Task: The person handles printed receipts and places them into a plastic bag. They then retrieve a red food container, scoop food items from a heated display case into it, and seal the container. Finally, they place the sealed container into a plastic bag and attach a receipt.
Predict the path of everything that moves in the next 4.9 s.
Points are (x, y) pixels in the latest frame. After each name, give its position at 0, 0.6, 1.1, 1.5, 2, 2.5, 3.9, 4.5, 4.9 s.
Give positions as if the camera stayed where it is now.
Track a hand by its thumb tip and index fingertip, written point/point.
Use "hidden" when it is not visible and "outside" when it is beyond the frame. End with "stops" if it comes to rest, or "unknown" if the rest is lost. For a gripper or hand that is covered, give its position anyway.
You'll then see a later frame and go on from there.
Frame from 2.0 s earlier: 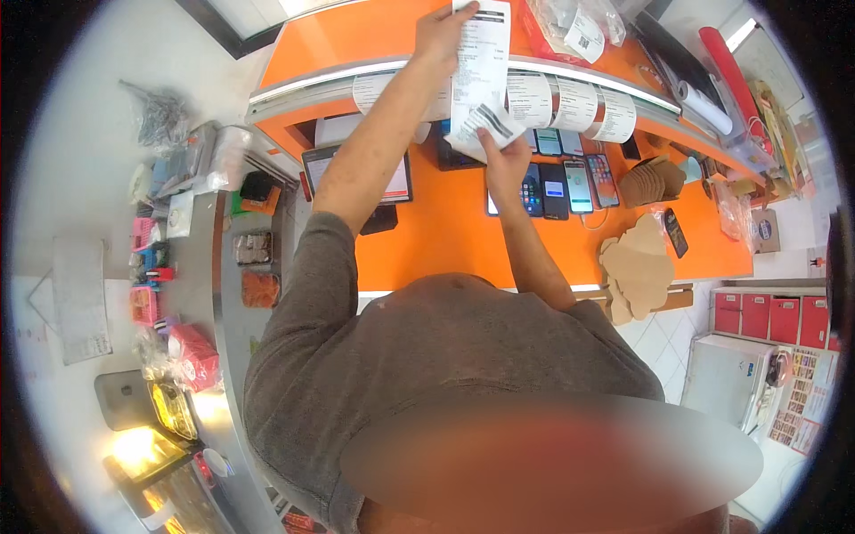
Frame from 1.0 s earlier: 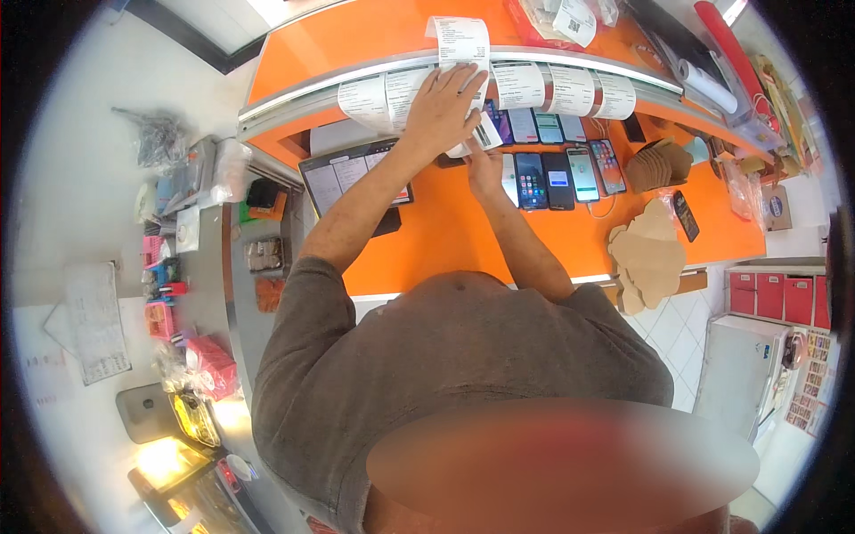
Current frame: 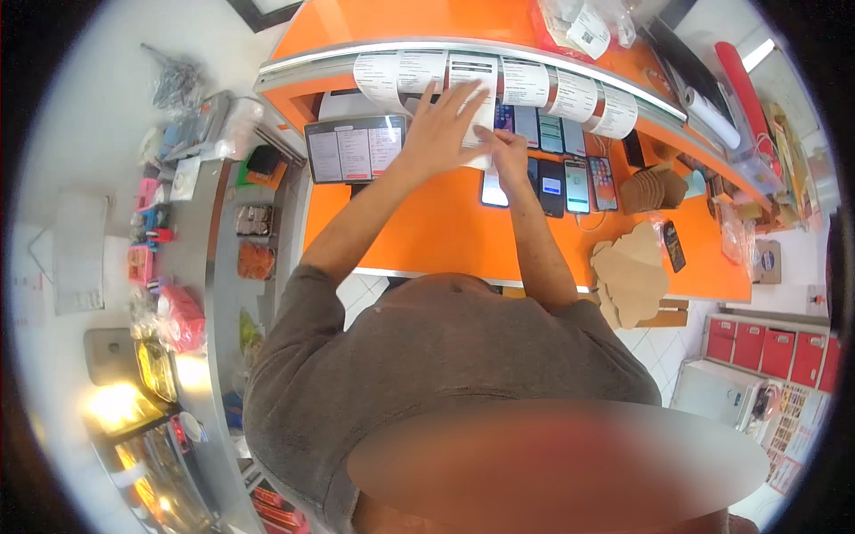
pair of short printed receipts: (478, 144) (416, 165) (201, 408) (195, 440) (164, 464) (176, 471) (149, 522) (143, 518) (142, 519)
curled white order slip: hidden hidden hidden (150, 532) (150, 532) (154, 531) outside stops
left hand: (496, 141)/(486, 96) (401, 145)/(421, 152) (206, 421)/(203, 411) (198, 455)/(193, 452) (166, 524)/(161, 525) (157, 533)/(150, 532) (152, 526)/(144, 526) (147, 521)/(140, 523) (139, 512)/(135, 519)
right hand: (484, 131)/(478, 131) (429, 193)/(427, 182) (207, 405)/(183, 378) (203, 434)/(197, 429) (163, 463)/(163, 461) (174, 470)/(173, 466) (142, 520)/(139, 516) (133, 514)/(132, 508) (152, 509)/(146, 504)

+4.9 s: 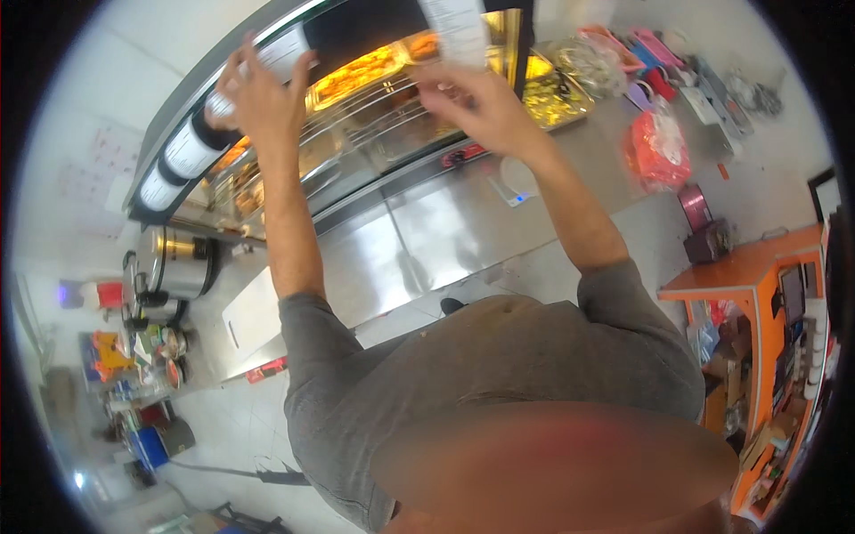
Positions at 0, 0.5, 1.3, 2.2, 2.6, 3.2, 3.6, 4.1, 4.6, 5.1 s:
white receipt with QR code: hidden hidden hidden hidden hidden (803, 271) (740, 175) (710, 145) (699, 116) (705, 129)
purple tape dispenser: (640, 95) (640, 95) (640, 95) (640, 95) (640, 95) (640, 95) (640, 95) (632, 99) (637, 105) (660, 91)
left hand: (309, 51)/(256, 42) (689, 248)/(691, 233) (783, 269)/(783, 266) (778, 298)/(775, 290) (771, 305)/(768, 295) (800, 264)/(796, 263) (731, 170)/(722, 161) (702, 151)/(686, 143) (693, 124)/(679, 118) (694, 131)/(687, 134)
right hand: (427, 103)/(419, 75) (694, 318)/(699, 308) (809, 340)/(809, 341) (805, 373)/(803, 373) (812, 371)/(811, 374) (792, 275)/(791, 269) (741, 202)/(735, 197) (642, 100)/(638, 102) (653, 117)/(650, 117) (664, 100)/(656, 87)

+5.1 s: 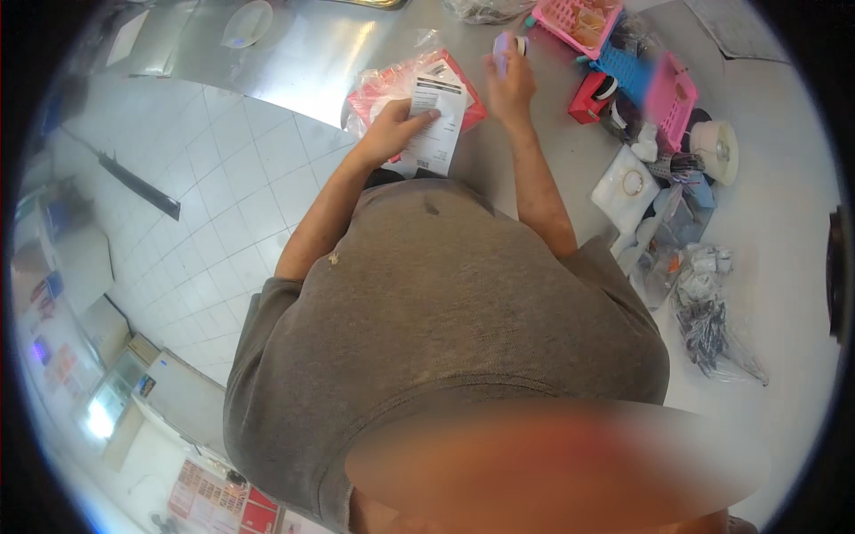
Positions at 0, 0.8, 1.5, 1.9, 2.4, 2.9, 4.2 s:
white receipt with QR code: (434, 123) (442, 56) (449, 89) (454, 88) (479, 127) outside hidden
red food box in clear plastic bag: (401, 96) (401, 96) (411, 118) (406, 113) (411, 163) (539, 467) hidden
left hand: (439, 116)/(441, 115) (430, 35)/(446, 38) (425, 55)/(424, 62) (424, 48)/(410, 44) (442, 134)/(458, 119) (539, 297)/(561, 285) (548, 363)/(547, 359)
right hand: (488, 59)/(508, 42) (513, 97)/(509, 100) (465, 126)/(468, 135) (484, 128)/(491, 122) (431, 117)/(443, 100) (542, 501)/(551, 495) (481, 465)/(493, 471)

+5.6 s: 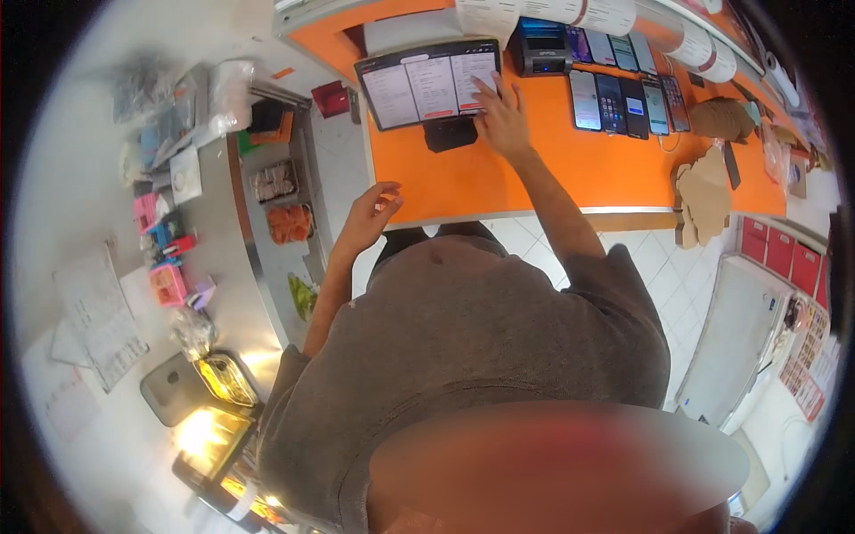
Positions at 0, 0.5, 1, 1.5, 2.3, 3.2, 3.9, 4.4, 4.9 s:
purple tape dispenser: (200, 292) (200, 292) (200, 292) (200, 292) (193, 261) (185, 260) stops
small white drink can: hidden hidden hidden hidden (136, 165) (132, 162) (128, 152) (103, 156) (139, 131)
left hand: (400, 202)/(396, 188) (351, 257)/(348, 244) (281, 338)/(276, 329) (238, 289)/(231, 301) (219, 247)/(206, 271) (230, 257)/(222, 280) (235, 265)/(231, 289) (227, 281)/(227, 299) (172, 244)/(165, 252)
right hand: (484, 111)/(483, 97) (422, 166)/(421, 155) (277, 262)/(274, 255) (202, 234)/(202, 229) (140, 159)/(131, 165) (133, 166)/(129, 156) (135, 154)/(128, 150) (106, 158)/(101, 147) (131, 121)/(139, 125)

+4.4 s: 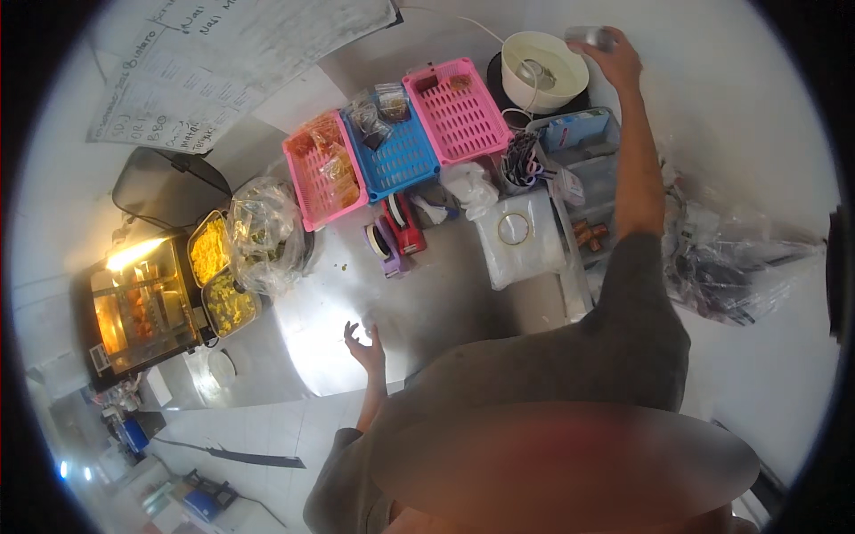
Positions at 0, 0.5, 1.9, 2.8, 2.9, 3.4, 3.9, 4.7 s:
small white drink can: (589, 39) (645, 303) (602, 512) (648, 498) (657, 485) (489, 319) (457, 296) (457, 296)
left hand: (375, 326)/(348, 322) (429, 293)/(411, 275) (606, 499)/(632, 492) (599, 421)/(593, 411) (553, 392)/(548, 382) (398, 382)/(396, 381) (416, 327)/(416, 319) (419, 426)/(408, 418)
right hand: (584, 48)/(604, 30) (670, 298)/(652, 272) (623, 516)/(642, 471) (646, 501)/(680, 483) (657, 478)/(686, 468) (482, 323)/(502, 300) (472, 295)/(465, 260) (542, 77)/(536, 53)

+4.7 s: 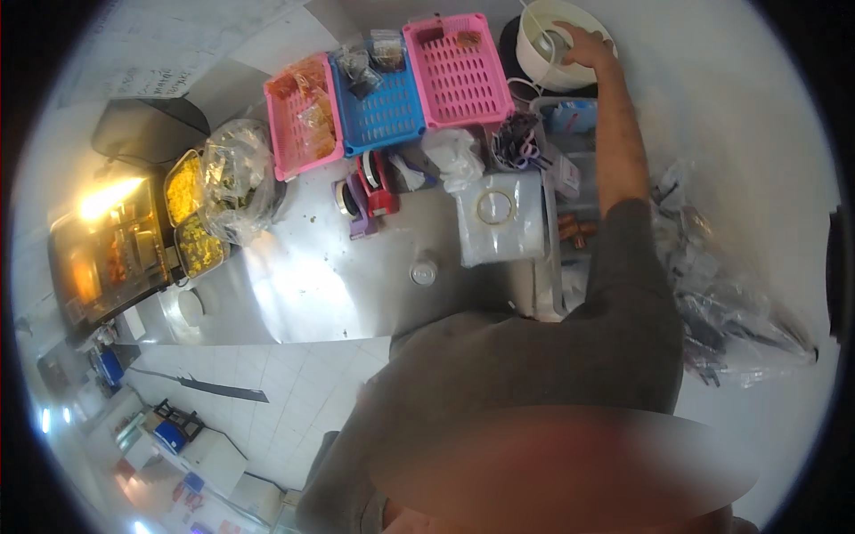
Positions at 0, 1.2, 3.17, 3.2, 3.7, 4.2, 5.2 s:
left hand: (371, 381)/(362, 372) outside/(306, 525) (329, 445)/(338, 434) (337, 448)/(346, 437) (403, 425)/(415, 414) (453, 402)/(468, 407) (429, 415)/(442, 411)
right hand: (567, 55)/(566, 27) (373, 383)/(366, 372) (348, 441)/(354, 432) (349, 442)/(355, 434) (358, 441)/(369, 437) (364, 434)/(365, 433) (362, 430)/(363, 429)

